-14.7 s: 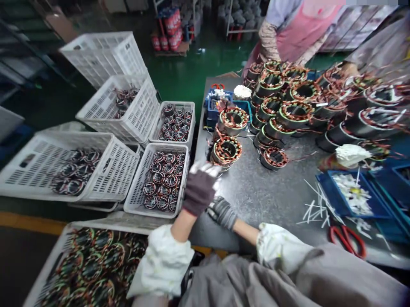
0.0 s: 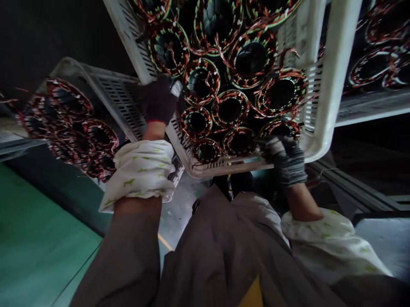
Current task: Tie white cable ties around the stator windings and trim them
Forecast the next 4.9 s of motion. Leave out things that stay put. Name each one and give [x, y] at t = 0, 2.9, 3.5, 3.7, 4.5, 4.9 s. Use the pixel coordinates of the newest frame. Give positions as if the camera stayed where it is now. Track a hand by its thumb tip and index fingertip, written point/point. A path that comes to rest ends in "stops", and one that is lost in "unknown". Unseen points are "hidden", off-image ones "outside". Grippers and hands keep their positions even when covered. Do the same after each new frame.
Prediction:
green marker pen: [258, 150] [298, 91] [237, 111] [234, 110] [202, 122] [200, 128]
left hand: [183, 81]/[165, 84] [171, 94]/[165, 93] [173, 86]/[164, 93] [175, 85]/[164, 92] [176, 85]/[166, 91] [177, 88]/[167, 93]
right hand: [271, 138]/[269, 144] [311, 85]/[295, 95] [235, 109]/[235, 109] [234, 109]/[234, 109] [201, 124]/[202, 122] [200, 129]/[199, 127]

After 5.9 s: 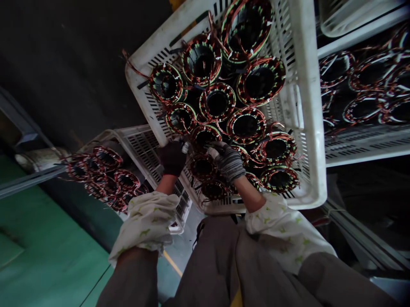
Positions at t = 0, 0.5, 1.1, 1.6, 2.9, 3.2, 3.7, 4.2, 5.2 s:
green marker pen: [232, 141] [254, 130] [262, 122] [265, 83] [217, 103] [217, 102] [184, 119] [180, 123] [181, 117]

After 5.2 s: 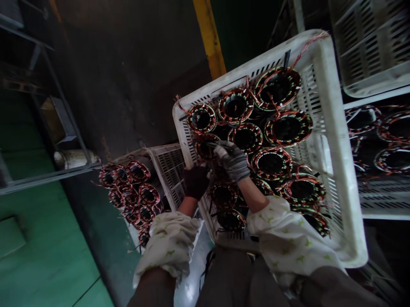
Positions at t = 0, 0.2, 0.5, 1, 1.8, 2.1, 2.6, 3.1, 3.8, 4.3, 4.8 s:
green marker pen: [214, 146] [215, 127] [205, 121] [204, 118] [239, 106] [240, 104] [307, 89] [240, 105] [298, 85] [279, 85] [324, 91]
right hand: [217, 147]/[217, 144] [220, 130]/[220, 128] [202, 122]/[202, 120] [205, 117]/[204, 116] [235, 109]/[237, 104] [236, 107]/[237, 104] [320, 88]/[302, 96] [237, 109]/[237, 104] [306, 85]/[291, 90] [280, 88]/[278, 85] [348, 88]/[328, 97]

